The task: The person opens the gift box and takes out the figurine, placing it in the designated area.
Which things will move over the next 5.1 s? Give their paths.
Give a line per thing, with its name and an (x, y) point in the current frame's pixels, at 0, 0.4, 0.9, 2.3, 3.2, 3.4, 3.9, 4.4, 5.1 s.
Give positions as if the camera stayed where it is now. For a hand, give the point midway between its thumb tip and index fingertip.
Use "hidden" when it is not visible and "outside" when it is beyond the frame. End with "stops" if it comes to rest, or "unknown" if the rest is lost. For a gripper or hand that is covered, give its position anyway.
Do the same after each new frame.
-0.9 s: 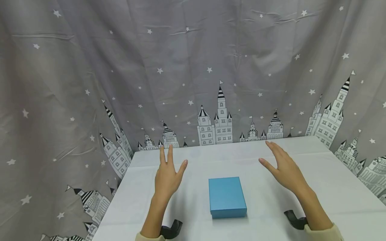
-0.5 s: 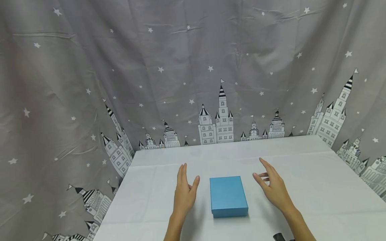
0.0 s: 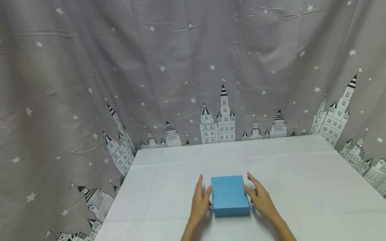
blue gift box lid: (230, 193) (230, 193) (230, 192) (229, 183) (209, 177) (208, 178) stops
left hand: (199, 180) (204, 182) (207, 184) (205, 175) (188, 170) (187, 171) (187, 173) (184, 174) (186, 176)
right hand: (238, 179) (234, 182) (233, 183) (232, 174) (216, 168) (215, 170) stops

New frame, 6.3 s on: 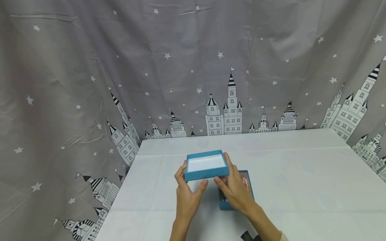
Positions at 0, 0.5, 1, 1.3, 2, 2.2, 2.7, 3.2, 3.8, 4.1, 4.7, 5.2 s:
blue gift box lid: (206, 165) (202, 170) (186, 177) (185, 185) (190, 190) stops
left hand: (189, 171) (183, 180) (168, 183) (168, 187) (174, 193) (175, 194) (172, 193) (188, 172) (214, 180) (218, 185) (218, 186) unknown
right hand: (213, 165) (206, 172) (192, 180) (189, 186) (192, 193) (193, 194) (190, 196) (209, 169) (220, 174) (217, 178) stops

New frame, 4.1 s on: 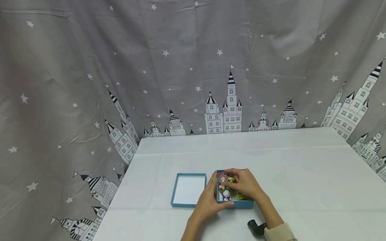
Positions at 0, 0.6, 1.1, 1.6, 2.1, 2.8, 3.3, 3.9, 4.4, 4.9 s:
small pink and green figurine: (223, 179) (223, 178) (223, 178) (228, 174) (255, 165) (267, 174) stops
right hand: (216, 177) (216, 179) (216, 179) (221, 174) (248, 165) (261, 173) (261, 175) (261, 171) (240, 171) (227, 179)

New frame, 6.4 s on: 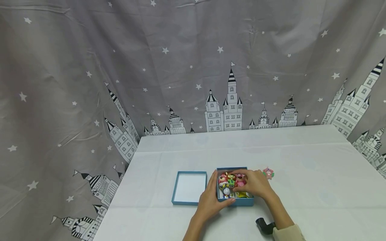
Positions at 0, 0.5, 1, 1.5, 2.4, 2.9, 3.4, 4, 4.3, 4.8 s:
fox figurine in green shirt: (232, 180) (232, 180) (232, 179) (233, 177) (273, 166) (286, 170) (287, 172) stops
right hand: (224, 181) (224, 181) (225, 180) (226, 178) (266, 168) (279, 171) (281, 172) (279, 174) (278, 171) (260, 166)

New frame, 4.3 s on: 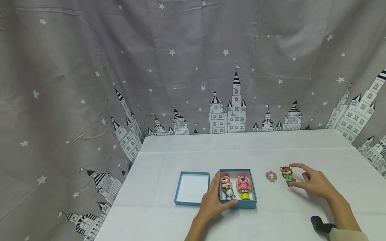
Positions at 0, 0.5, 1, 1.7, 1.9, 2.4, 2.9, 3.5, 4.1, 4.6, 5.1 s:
blue and white Doraemon figurine: (229, 193) (229, 193) (229, 193) (229, 193) (229, 193) (229, 192) (229, 192) (229, 192) (232, 188) (264, 167) (307, 170)
right hand: (281, 173) (264, 168) (229, 180) (221, 188) (221, 189) (221, 190) (221, 190) (221, 189) (223, 183) (256, 165) (297, 167)

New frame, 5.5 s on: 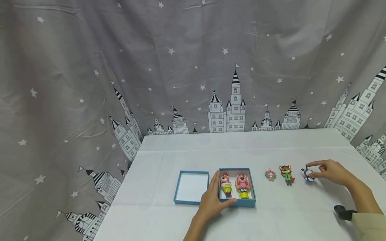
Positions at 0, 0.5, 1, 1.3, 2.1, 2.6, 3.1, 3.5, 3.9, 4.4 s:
right hand: (299, 170) (296, 171) (297, 171) (297, 169) (259, 164) (224, 177) (218, 183) (218, 186) stops

